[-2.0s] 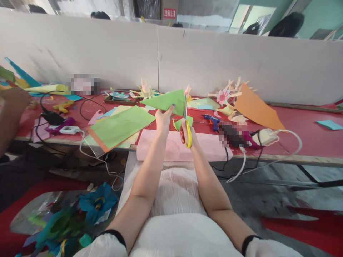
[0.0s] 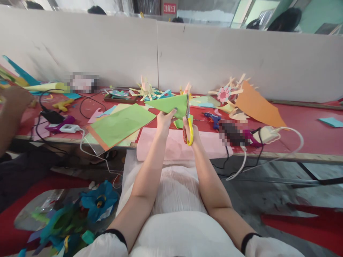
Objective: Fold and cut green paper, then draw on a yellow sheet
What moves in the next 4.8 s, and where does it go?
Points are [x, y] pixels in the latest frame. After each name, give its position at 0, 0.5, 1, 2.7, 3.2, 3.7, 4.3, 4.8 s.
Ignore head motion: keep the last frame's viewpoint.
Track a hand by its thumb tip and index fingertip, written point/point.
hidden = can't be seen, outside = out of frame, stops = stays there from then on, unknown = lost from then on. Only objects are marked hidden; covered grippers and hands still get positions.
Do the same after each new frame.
green paper cone: [171, 105] [167, 111] [173, 113] [175, 119] [174, 119] [182, 113] [178, 112] [180, 111]
scissors with yellow and red handles: [188, 122] [194, 120] [199, 129] stops
left hand: [176, 109]/[174, 107] [170, 115]/[167, 114] [176, 117]/[173, 116] unknown
right hand: [184, 117]/[185, 130] [187, 119]/[190, 127] [192, 112]/[192, 113] [183, 121]/[180, 120] [185, 121]/[181, 119] [190, 118]/[186, 121] [185, 120]/[182, 117] [188, 122]/[183, 122]

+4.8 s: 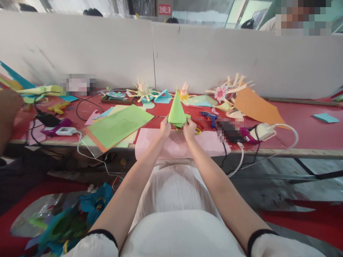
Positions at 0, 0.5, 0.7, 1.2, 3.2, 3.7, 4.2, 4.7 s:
green paper cone: [177, 111] [172, 112] [174, 112] [177, 112] hidden [178, 113] [174, 97] [164, 95]
right hand: [186, 121]/[181, 122] [177, 121]/[176, 120] [181, 122]/[179, 119] [182, 122]/[179, 120] [193, 105]/[188, 109] [186, 90]/[186, 94] [181, 79]/[181, 83] [164, 78]/[165, 81]

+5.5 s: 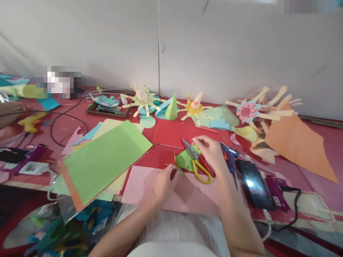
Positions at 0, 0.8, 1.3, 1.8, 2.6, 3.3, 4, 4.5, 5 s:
scissors with yellow and red handles: [196, 159] [196, 159] [196, 159] [196, 159] [194, 157] [206, 150] stops
blue glue gun: [230, 154] [230, 154] [234, 145] [233, 141] stops
left hand: [177, 172]/[179, 173] [177, 160]/[176, 157] [175, 160]/[176, 162] [175, 161]/[177, 163] [178, 158]/[178, 161] [173, 158]/[173, 161] [173, 161]/[174, 152] [171, 158]/[172, 151] [165, 148]/[176, 150]
right hand: [194, 139]/[192, 142] [234, 160]/[235, 163] [230, 155]/[234, 161] [232, 150]/[234, 152] [199, 163]/[203, 162] [199, 149]/[194, 147] [200, 150]/[199, 157] [204, 147]/[202, 142] [199, 146]/[205, 137]

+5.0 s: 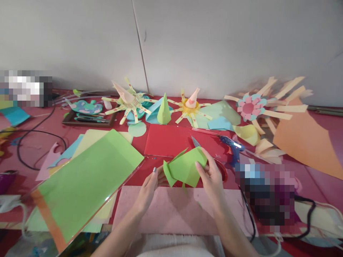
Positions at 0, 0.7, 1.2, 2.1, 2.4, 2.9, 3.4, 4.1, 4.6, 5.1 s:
green paper offcut: [186, 168] [180, 172] [176, 169] [176, 154] [176, 155] stops
small green paper scraps: [182, 189] [182, 189] [182, 189] [182, 189] [186, 191] [185, 190] [184, 189] [180, 185] [175, 158] [180, 153]
left hand: [157, 167]/[172, 165] [169, 171]/[167, 165] [166, 170]/[164, 169] [165, 152]/[165, 140] [176, 176]/[180, 175] [180, 187]/[185, 185] [180, 186]/[184, 188] [175, 179]/[180, 180] [171, 154]/[174, 151] [173, 147]/[174, 148]
right hand: [198, 162]/[203, 148] [189, 168]/[194, 151] [194, 164]/[191, 161] [195, 182]/[188, 177] [197, 186]/[187, 183] [197, 187]/[186, 185] [196, 186]/[186, 186] [195, 171]/[191, 173] [184, 152]/[180, 151] [181, 150]/[177, 151]

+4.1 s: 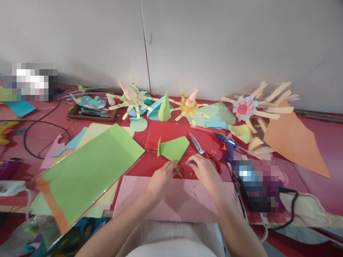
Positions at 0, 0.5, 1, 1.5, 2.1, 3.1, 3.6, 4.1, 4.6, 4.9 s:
small green paper scraps: [178, 171] [175, 146] [179, 143] stops
left hand: [173, 170]/[178, 172] [171, 147]/[173, 144] [172, 141]/[173, 142] [168, 154]/[173, 151] [163, 153]/[169, 153] [192, 195]/[193, 194] [184, 173]/[185, 175] unknown
right hand: [192, 163]/[188, 165] [182, 145]/[179, 144] [179, 145]/[176, 145] [178, 144]/[175, 145] [182, 141]/[179, 140] [193, 171]/[191, 175] [195, 172]/[192, 177] [195, 174]/[191, 176] [193, 172]/[190, 173] [193, 170]/[190, 174]

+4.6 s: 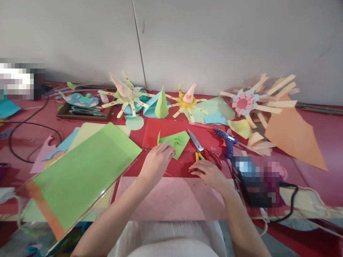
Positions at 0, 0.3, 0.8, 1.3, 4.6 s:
left hand: [172, 152]/[173, 154] [163, 169]/[165, 167] [158, 171]/[161, 176] [166, 153]/[167, 156] unknown
right hand: [193, 171]/[190, 171] [193, 169]/[189, 172] [193, 168]/[191, 173] [195, 168]/[191, 169] [151, 149]/[151, 152]

